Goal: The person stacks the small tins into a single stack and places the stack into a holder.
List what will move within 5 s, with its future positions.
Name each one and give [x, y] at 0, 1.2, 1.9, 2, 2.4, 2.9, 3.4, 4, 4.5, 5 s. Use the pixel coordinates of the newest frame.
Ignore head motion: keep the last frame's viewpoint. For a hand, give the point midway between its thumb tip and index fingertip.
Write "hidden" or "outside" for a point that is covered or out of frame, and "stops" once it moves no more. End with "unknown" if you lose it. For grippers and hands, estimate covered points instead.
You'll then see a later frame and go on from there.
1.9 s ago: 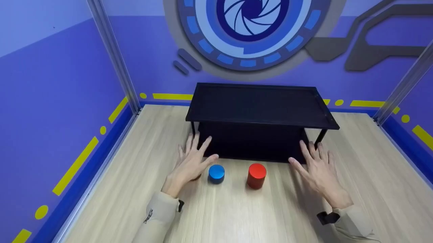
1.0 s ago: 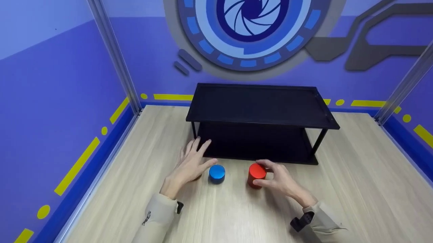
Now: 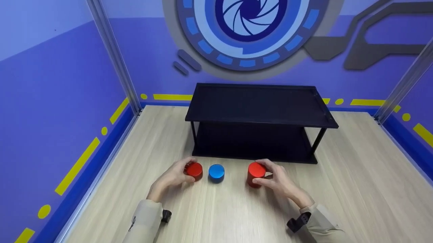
short red tin: [194, 171] [205, 159] [219, 155] [221, 155] [231, 154] [245, 156] [255, 160] [258, 165] stops
left hand: [198, 172] [209, 161] [223, 157] [225, 157] [236, 156] [249, 158] [259, 162] [262, 166] [263, 166] [240, 170]

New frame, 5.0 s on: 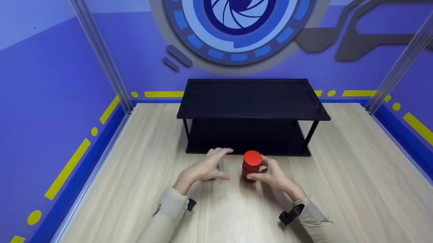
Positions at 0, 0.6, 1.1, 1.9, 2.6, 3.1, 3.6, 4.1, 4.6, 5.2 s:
small blue tin: hidden [211, 170] [212, 170] [219, 164] [228, 157] [231, 150] [237, 146] [242, 145] [248, 147] [253, 151]
left hand: [234, 165] [215, 172] [216, 171] [223, 165] [232, 158] [236, 151] [242, 147] [246, 146] [253, 148] [257, 151]

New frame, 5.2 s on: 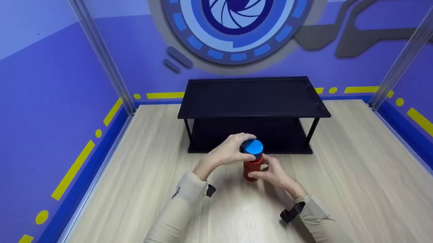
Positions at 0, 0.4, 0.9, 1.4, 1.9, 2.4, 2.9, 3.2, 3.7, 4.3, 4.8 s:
short red tin: [254, 161] [254, 161] [254, 161] [254, 161] [253, 163] [253, 163] [253, 163] [254, 163] [254, 158] [254, 148] [256, 140]
small blue tin: [253, 149] [254, 150] [254, 151] [254, 151] [254, 151] [254, 151] [256, 151] [256, 150] [257, 145] [257, 135] [259, 126]
tall red tin: [252, 172] [252, 173] [252, 173] [252, 173] [251, 173] [252, 173] [252, 173] [253, 172] [253, 167] [253, 159] [254, 151]
left hand: [257, 150] [259, 151] [258, 152] [251, 163] [251, 173] [253, 174] [253, 174] [253, 173] [253, 169] [253, 161] [255, 153]
right hand: [252, 168] [252, 168] [252, 168] [253, 172] [254, 174] [255, 176] [255, 176] [255, 175] [256, 170] [257, 162] [258, 155]

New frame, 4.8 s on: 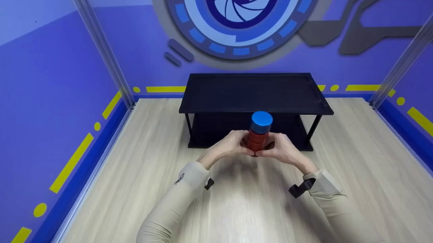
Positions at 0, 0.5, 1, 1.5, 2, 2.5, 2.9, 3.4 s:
short red tin: [258, 136] [261, 123] [262, 113] [261, 102] [262, 96] [261, 88] [260, 82] [260, 80]
small blue tin: [261, 122] [263, 109] [265, 97] [264, 85] [265, 80] [265, 71] [264, 66] [264, 65]
tall red tin: [256, 147] [257, 135] [258, 126] [257, 116] [257, 111] [257, 103] [257, 98] [256, 96]
left hand: [256, 150] [258, 139] [258, 129] [257, 122] [257, 116] [257, 108] [255, 100] [255, 96]
right hand: [259, 151] [260, 140] [261, 129] [260, 121] [260, 115] [260, 107] [259, 102] [257, 98]

